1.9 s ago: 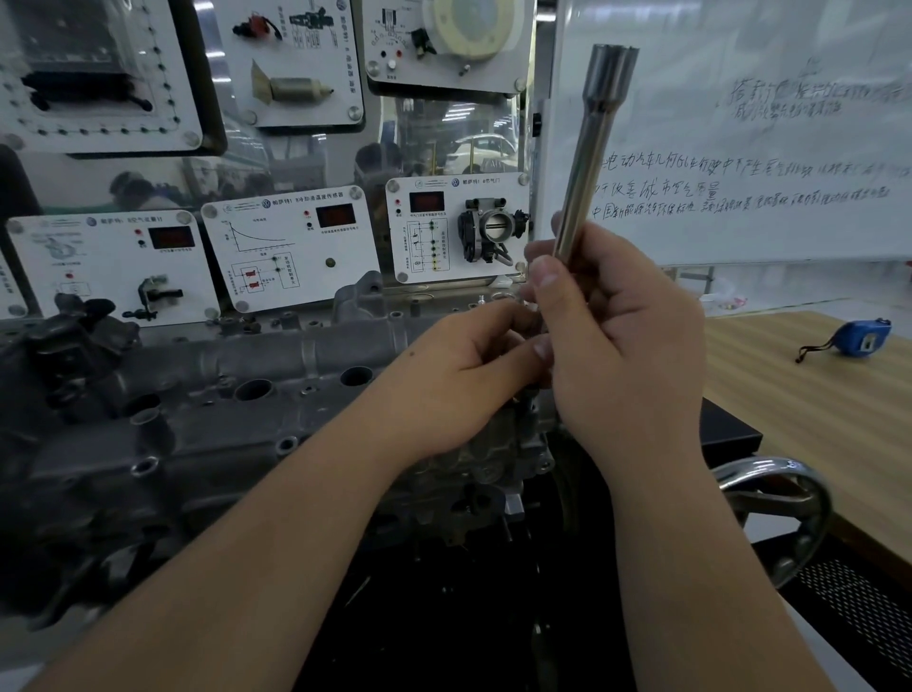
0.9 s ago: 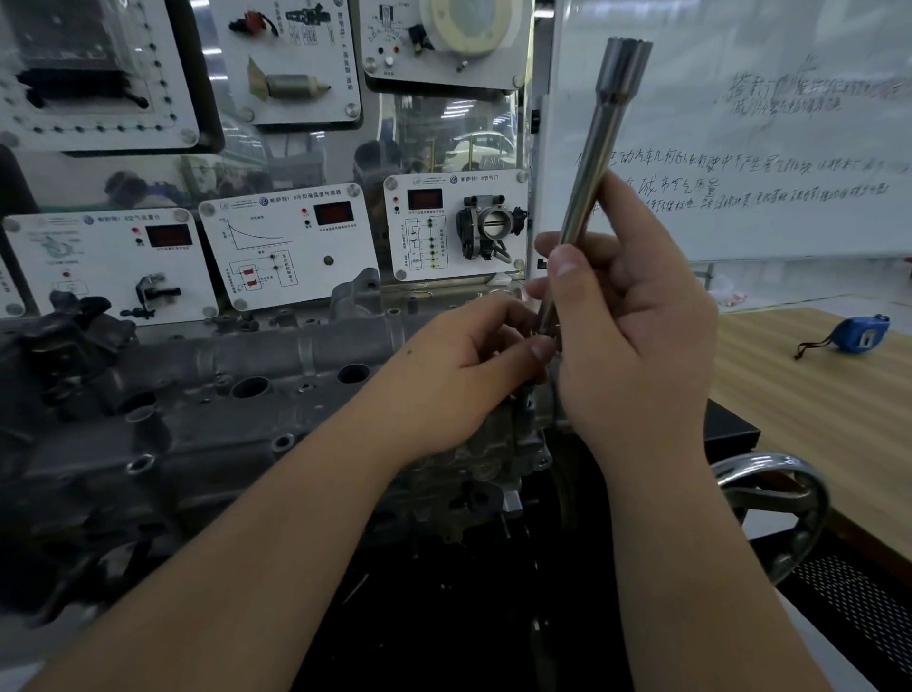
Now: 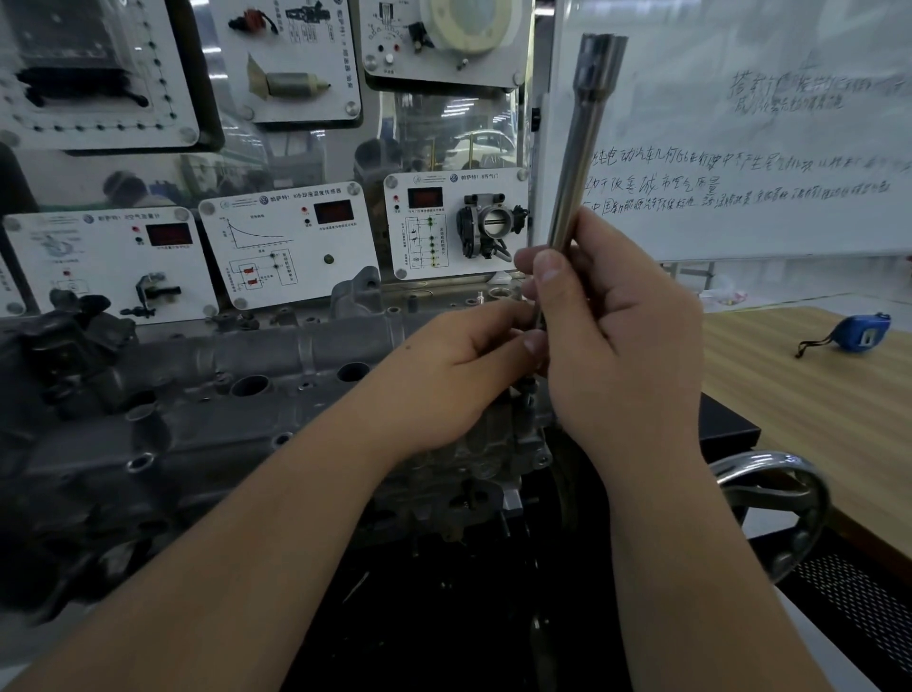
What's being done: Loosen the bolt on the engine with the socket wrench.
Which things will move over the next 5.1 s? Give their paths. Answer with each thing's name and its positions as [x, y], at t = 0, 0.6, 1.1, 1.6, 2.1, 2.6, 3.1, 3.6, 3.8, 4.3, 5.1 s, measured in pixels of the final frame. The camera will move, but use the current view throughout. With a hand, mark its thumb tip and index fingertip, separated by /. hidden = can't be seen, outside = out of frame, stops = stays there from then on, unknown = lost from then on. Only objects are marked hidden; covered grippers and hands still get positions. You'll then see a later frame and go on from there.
left hand: [528, 328]/[548, 338] [532, 328]/[550, 340] [545, 330]/[564, 336] [536, 327]/[553, 343] [535, 333]/[552, 341] [538, 331]/[564, 339] [543, 332]/[560, 336] [546, 340]/[554, 332] [538, 332]/[557, 340] [539, 334]/[552, 333] [534, 324]/[541, 338]
right hand: [559, 251]/[545, 216] [561, 247]/[547, 204] [566, 244]/[567, 190] [559, 247]/[543, 224] [565, 246]/[538, 226] [580, 240]/[582, 177] [571, 245]/[570, 186] [562, 246]/[547, 222] [572, 246]/[565, 195] [570, 245]/[553, 193] [561, 244]/[555, 192]

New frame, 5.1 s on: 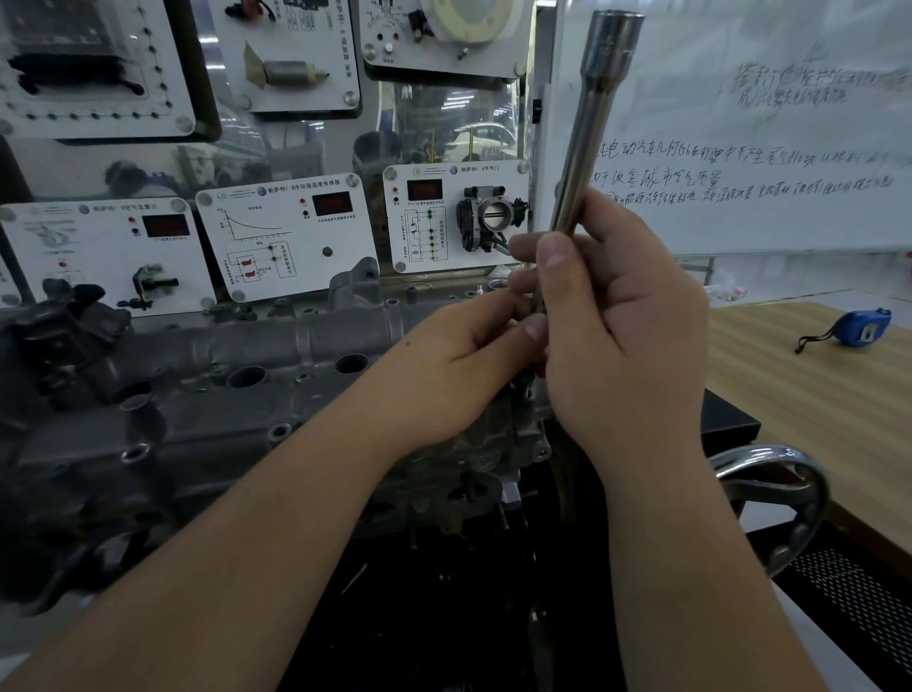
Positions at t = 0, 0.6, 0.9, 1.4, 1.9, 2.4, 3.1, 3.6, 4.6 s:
long steel socket wrench extension: [570, 200] [569, 198] [557, 198] [569, 198] [580, 198] [569, 197] [568, 198] [582, 200] [547, 197]
left hand: [534, 315]/[541, 330] [532, 316]/[548, 329] [545, 322]/[554, 316] [538, 325]/[551, 315] [539, 327]/[551, 326] [542, 322]/[552, 317] [539, 315]/[558, 322] [538, 318]/[561, 328] [533, 305]/[546, 315]
right hand: [563, 232]/[557, 178] [564, 235]/[546, 207] [540, 241]/[544, 190] [544, 239]/[542, 201] [548, 237]/[542, 206] [548, 233]/[582, 162] [565, 232]/[542, 209] [575, 230]/[556, 191] [538, 219]/[511, 207]

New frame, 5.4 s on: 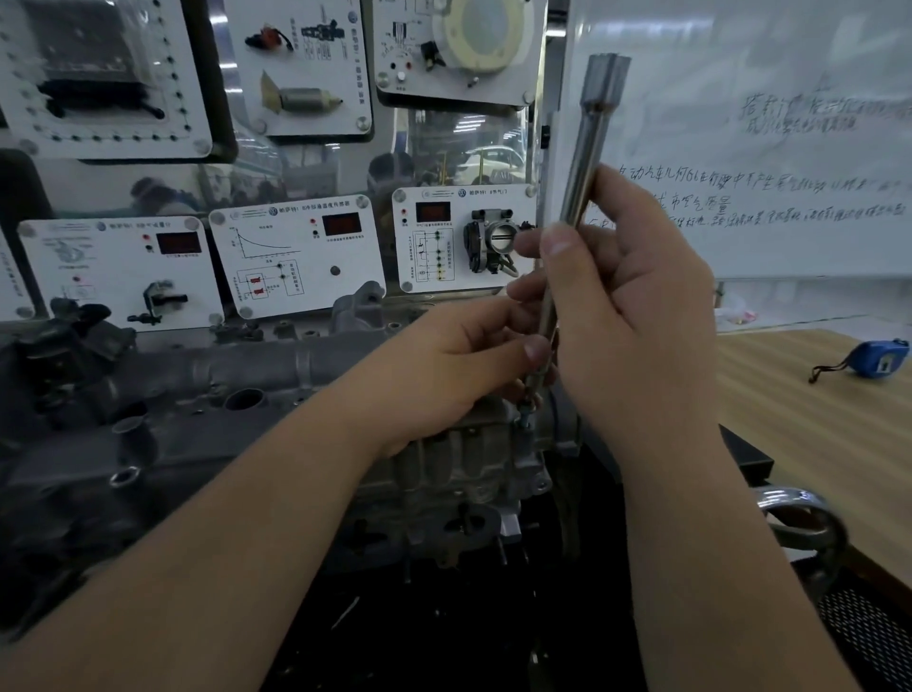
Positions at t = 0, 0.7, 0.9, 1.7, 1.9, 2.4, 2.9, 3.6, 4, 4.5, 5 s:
long steel socket wrench extension: [569, 223] [560, 226] [559, 224] [549, 221] [547, 222] [557, 219] [548, 219] [535, 221] [545, 219] [541, 219] [554, 220]
right hand: [562, 225]/[551, 169] [554, 219]/[541, 198] [575, 222]/[538, 202] [542, 229]/[523, 251] [558, 227]/[551, 167] [561, 221]/[571, 155] [547, 226]/[551, 164] [539, 227]/[519, 218] [533, 226]/[521, 213] [523, 230]/[524, 204] [540, 226]/[521, 244]

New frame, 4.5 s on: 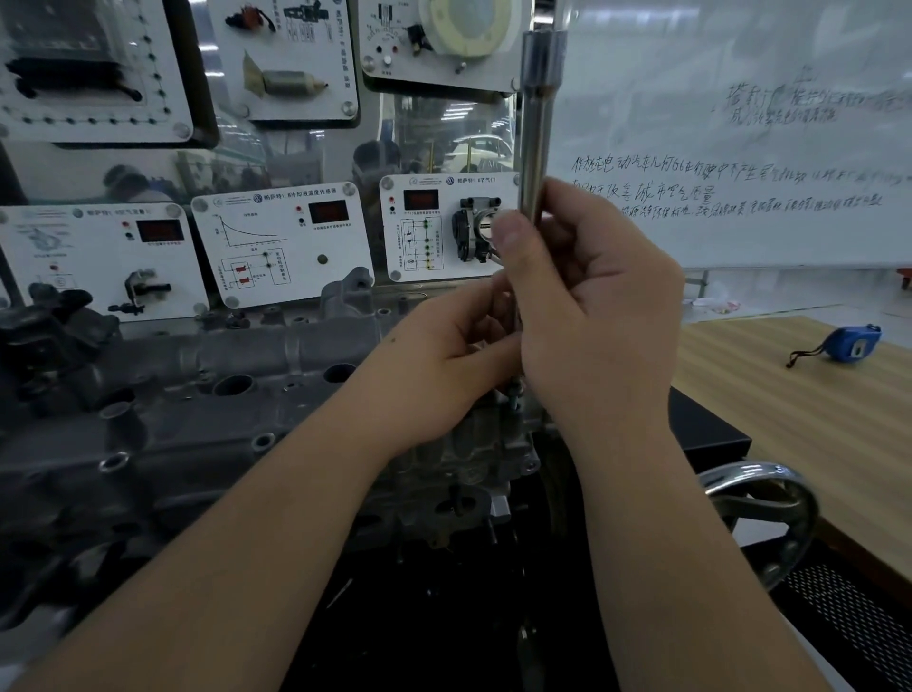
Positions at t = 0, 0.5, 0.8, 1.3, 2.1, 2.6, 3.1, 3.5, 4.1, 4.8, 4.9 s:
long steel socket wrench extension: [530, 201] [543, 202] [552, 201] [545, 202] [542, 201] [544, 199] [542, 201] [545, 200] stops
left hand: [527, 330]/[536, 316] [530, 335]/[527, 332] [525, 327]/[536, 326] [525, 324]/[537, 318] [519, 314]/[534, 330] stops
right hand: [512, 211]/[514, 186] [529, 206]/[511, 225] [540, 200]/[532, 172] [526, 198]/[512, 198] [551, 210]/[556, 146] [547, 204]/[543, 160] [533, 207]/[550, 153] [551, 212]/[560, 156] [524, 203]/[524, 190] [556, 208]/[540, 172] [540, 202]/[537, 174]

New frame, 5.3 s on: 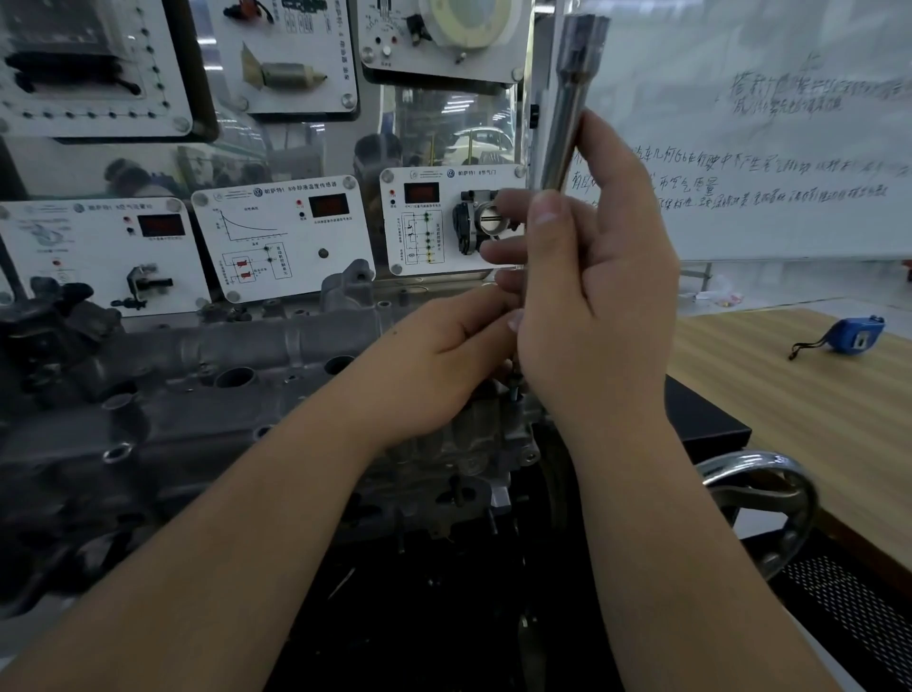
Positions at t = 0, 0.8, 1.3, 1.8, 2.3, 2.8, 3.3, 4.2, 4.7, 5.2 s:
left hand: [519, 306]/[546, 317] [526, 319]/[534, 331] [524, 312]/[554, 316] [523, 311]/[545, 327] [518, 308]/[532, 316] [523, 319]/[535, 323] [534, 323]/[542, 330] [528, 329]/[529, 324] [532, 333]/[524, 319] [532, 325]/[526, 317]
right hand: [552, 195]/[583, 118] [530, 196]/[505, 227] [539, 191]/[506, 208] [542, 199]/[530, 156] [556, 195]/[553, 141] [545, 189]/[542, 156] [534, 183]/[532, 154] [538, 185]/[535, 151] [516, 192]/[527, 154] [523, 190]/[511, 177]

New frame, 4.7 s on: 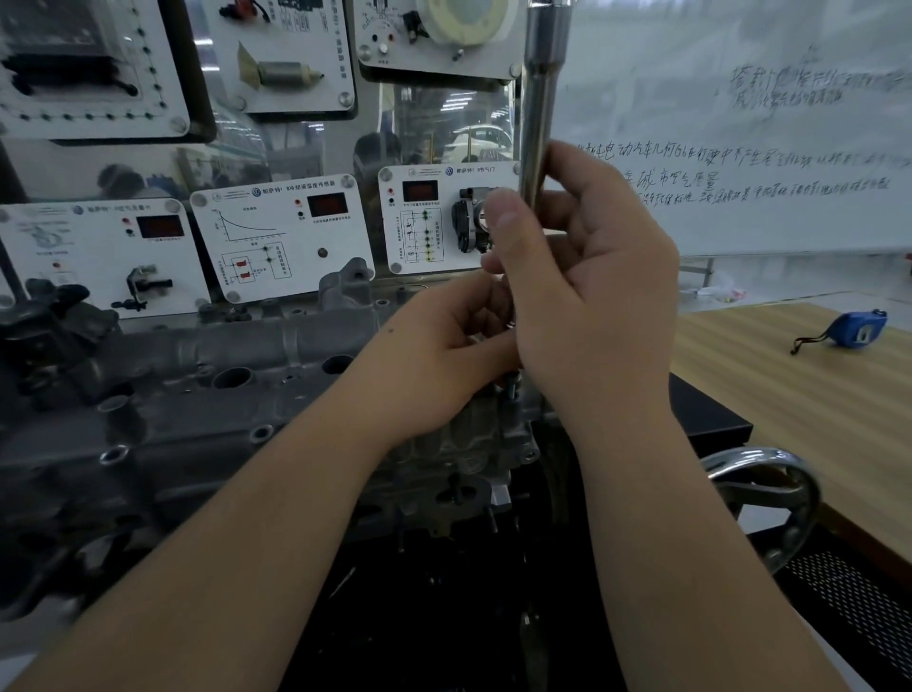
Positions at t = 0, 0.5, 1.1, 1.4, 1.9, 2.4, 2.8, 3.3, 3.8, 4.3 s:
long steel socket wrench extension: [530, 178] [539, 182] [540, 180] [540, 183] [534, 179] [535, 179] [549, 184] [612, 186] [770, 278] outside
thin metal engine bolt: hidden hidden hidden hidden hidden hidden hidden [515, 374] [636, 368] hidden
left hand: [530, 330]/[523, 315] [530, 321]/[524, 313] [530, 330]/[531, 316] [521, 330]/[518, 317] [532, 327]/[531, 312] [523, 390]/[543, 365] [535, 383]/[513, 388] [535, 331]/[521, 342] [702, 279]/[653, 300] outside
right hand: [512, 186]/[523, 148] [518, 184]/[506, 171] [537, 185]/[507, 190] [521, 186]/[512, 169] [508, 191]/[518, 153] [521, 203]/[531, 144] [517, 198]/[497, 171] [589, 181]/[564, 198] [724, 280]/[697, 328] outside

